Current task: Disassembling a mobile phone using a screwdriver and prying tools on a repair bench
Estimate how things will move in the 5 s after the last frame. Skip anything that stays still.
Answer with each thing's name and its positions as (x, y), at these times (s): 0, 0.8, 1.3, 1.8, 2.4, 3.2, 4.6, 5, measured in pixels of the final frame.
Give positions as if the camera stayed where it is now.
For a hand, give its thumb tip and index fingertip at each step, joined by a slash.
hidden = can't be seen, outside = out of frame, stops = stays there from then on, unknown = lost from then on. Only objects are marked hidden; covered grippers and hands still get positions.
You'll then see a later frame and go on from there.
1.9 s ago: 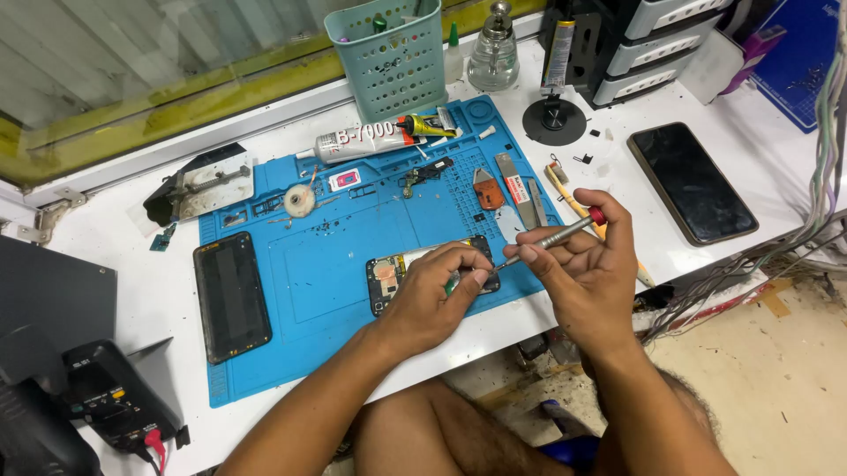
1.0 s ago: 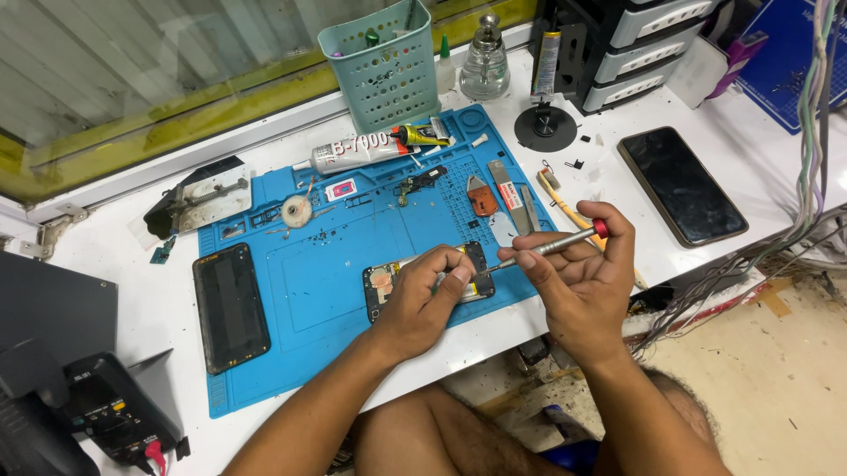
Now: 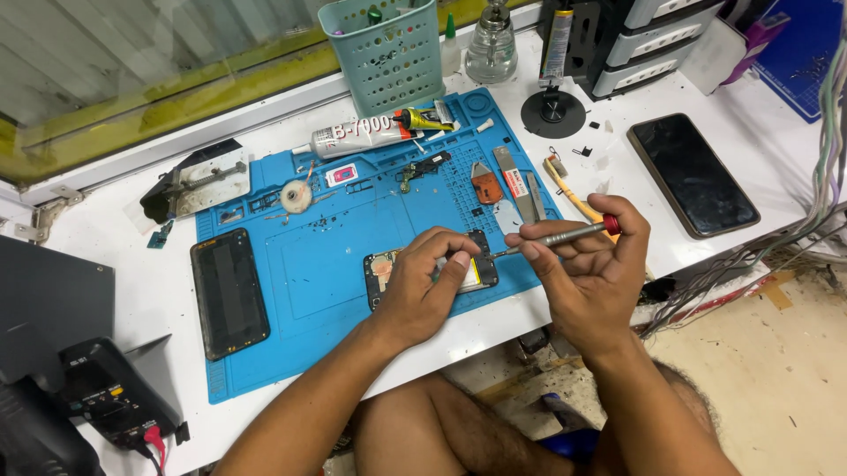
silver precision screwdriver with red cap: (559, 239) (536, 237) (519, 240) (522, 233) (519, 233) (512, 232) (540, 229) (541, 227)
left hand: (463, 249)/(477, 250) (480, 285)/(480, 277) (482, 286)/(481, 277) (487, 287)/(490, 273) (488, 286)/(482, 278) (484, 282)/(480, 276) (472, 263)/(481, 243) (475, 261)/(479, 250)
right hand: (529, 250)/(595, 199) (517, 248)/(549, 199) (509, 253)/(520, 202) (501, 255)/(514, 203) (498, 240)/(522, 205) (497, 241)/(518, 198) (510, 246)/(563, 186) (510, 244)/(574, 181)

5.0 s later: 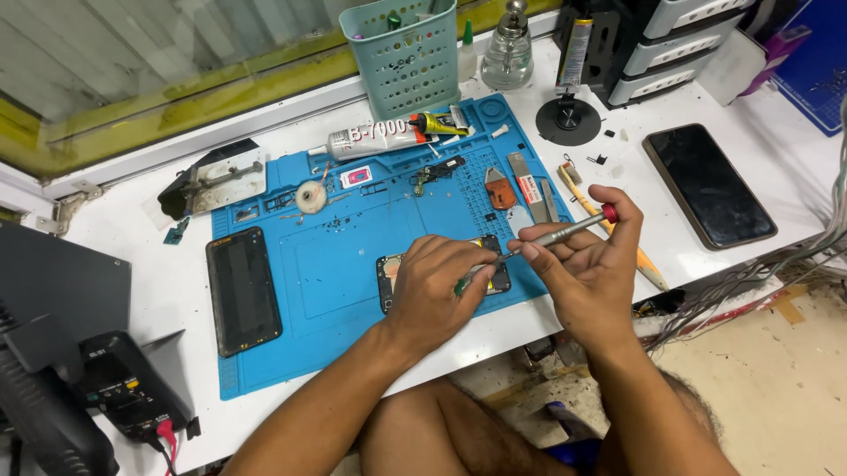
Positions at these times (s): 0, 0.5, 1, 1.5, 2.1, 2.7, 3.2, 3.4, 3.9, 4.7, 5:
silver precision screwdriver with red cap: (559, 235) (562, 237) (563, 238) (574, 237) (568, 245) (566, 244) (537, 239) (533, 236) (523, 237) (506, 221) (507, 220)
left hand: (492, 267)/(496, 256) (498, 269)/(497, 261) (493, 267)/(494, 266) (490, 260)/(496, 256) (488, 265)/(488, 261) (488, 267)/(492, 261) (459, 250)/(474, 235) stops
right hand: (527, 251)/(593, 190) (530, 250)/(596, 195) (537, 247)/(601, 193) (545, 246)/(619, 195) (532, 254)/(611, 206) (532, 253)/(608, 204) (510, 247)/(554, 205) (511, 246)/(551, 202) (505, 246)/(535, 202) (498, 232)/(507, 181) (499, 232)/(505, 183)

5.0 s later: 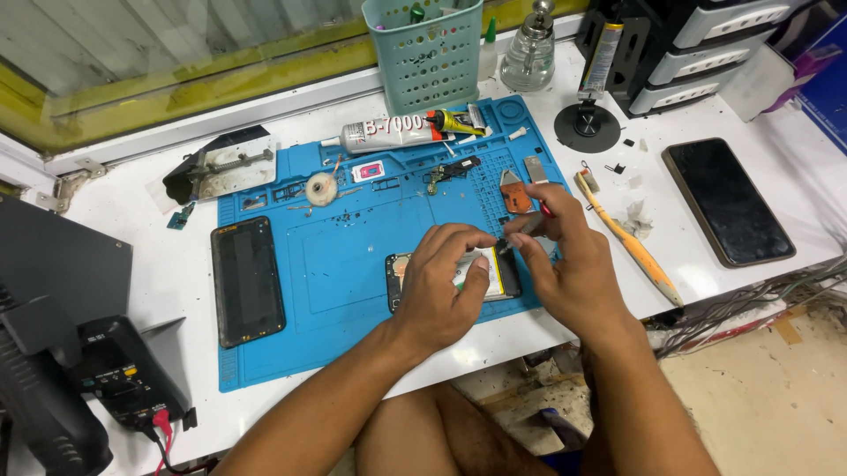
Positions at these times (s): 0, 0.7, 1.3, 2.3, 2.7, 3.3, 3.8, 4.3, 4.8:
silver precision screwdriver with red cap: (528, 226) (524, 228) (532, 226) (569, 230) (592, 229) (583, 242) (587, 243) (550, 260) (540, 262)
left hand: (478, 257)/(495, 243) (477, 257)/(493, 242) (479, 255)/(493, 242) (498, 260)/(503, 259) (492, 252)/(504, 261) (495, 256)/(504, 262) (497, 265)/(514, 265) (481, 248)/(500, 244) (479, 248)/(499, 242)
right hand: (519, 238)/(529, 188) (517, 242)/(528, 189) (521, 241)/(544, 184) (550, 237)/(599, 181) (577, 233)/(641, 187) (557, 250)/(628, 200) (562, 248)/(620, 203) (532, 274)/(551, 220) (531, 285)/(532, 226)

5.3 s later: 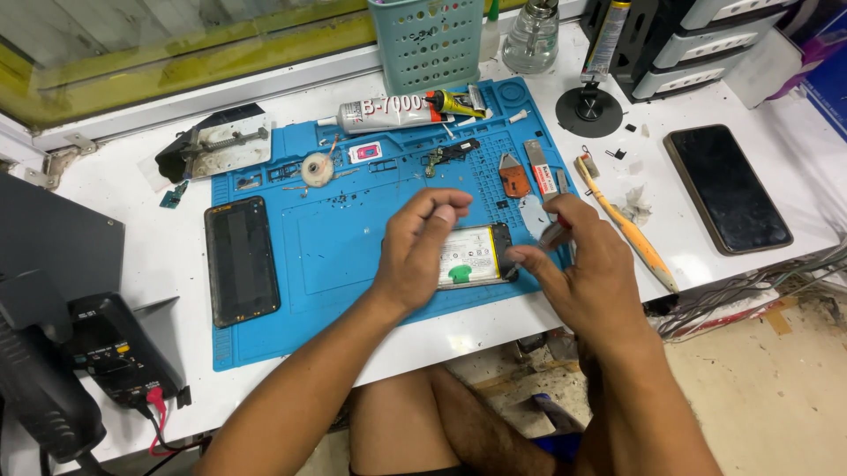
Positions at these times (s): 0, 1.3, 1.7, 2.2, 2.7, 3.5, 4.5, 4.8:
silver precision screwdriver with red cap: (545, 242) (536, 247) (533, 249) (538, 245) (541, 245) (635, 224) stops
left hand: (447, 212)/(469, 203) (354, 157)/(375, 152) (354, 157)/(376, 154) (358, 159)/(379, 154) (358, 160)/(379, 156) (284, 142)/(293, 139) (342, 149)/(337, 153) (338, 156)/(341, 161)
right hand: (512, 254)/(546, 209) (520, 262)/(544, 213) (521, 267)/(531, 211) (528, 256)/(540, 212) (522, 255)/(546, 213) (609, 220)/(669, 185) stops

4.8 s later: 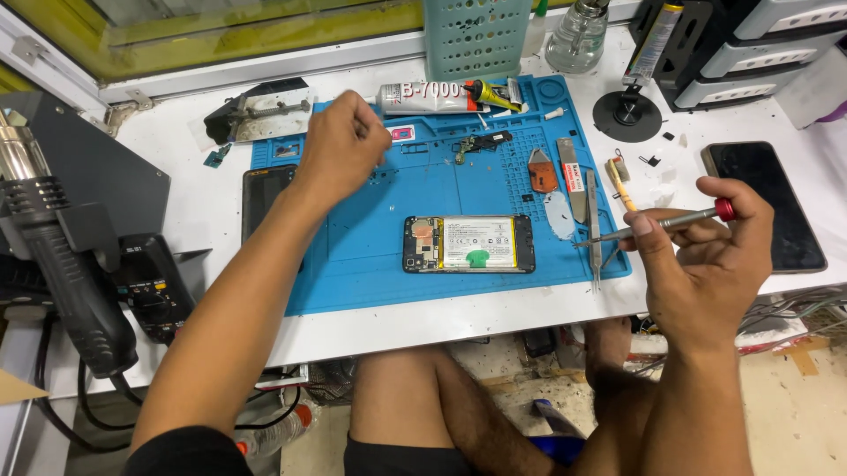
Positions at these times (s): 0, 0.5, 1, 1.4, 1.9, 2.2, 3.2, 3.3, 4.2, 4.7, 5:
tiny metal bracket: hidden (430, 212) (429, 215) (435, 221) (436, 221) (430, 217) (423, 261) (425, 264) hidden hidden hidden
left hand: (375, 130)/(378, 134) (421, 215)/(438, 213) (434, 218)/(428, 218) (434, 220)/(432, 221) (437, 223)/(434, 221) (434, 221)/(429, 219) (426, 278)/(415, 266) (429, 282)/(418, 270) (423, 252)/(416, 269) stops

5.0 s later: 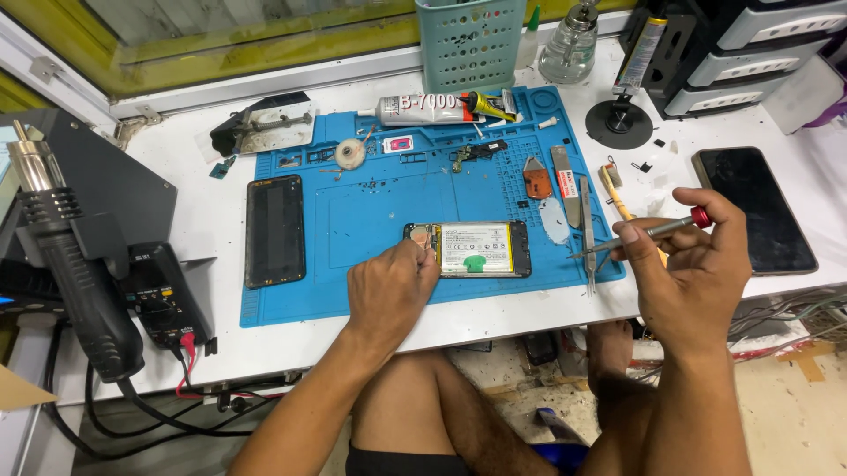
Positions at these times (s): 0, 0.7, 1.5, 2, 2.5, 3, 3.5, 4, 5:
silver precision screwdriver with red cap: (644, 234) (648, 234) (651, 236) (642, 232) (598, 219) (583, 225) (598, 228) (593, 229) (575, 232)
left hand: (425, 255)/(415, 270) (428, 257)/(418, 271) (422, 249)/(426, 230) (428, 243)/(438, 217) (514, 246)/(516, 234) (505, 240)/(509, 238) (494, 231)/(497, 248) (493, 230)/(500, 251) (470, 214)/(490, 227)
right hand: (626, 228)/(676, 201) (629, 227)/(680, 202) (632, 226)/(684, 201) (626, 223)/(679, 202) (589, 206)/(637, 190) (568, 216)/(614, 196) (600, 218)/(649, 204) (594, 217)/(642, 202) (572, 228)/(619, 210)

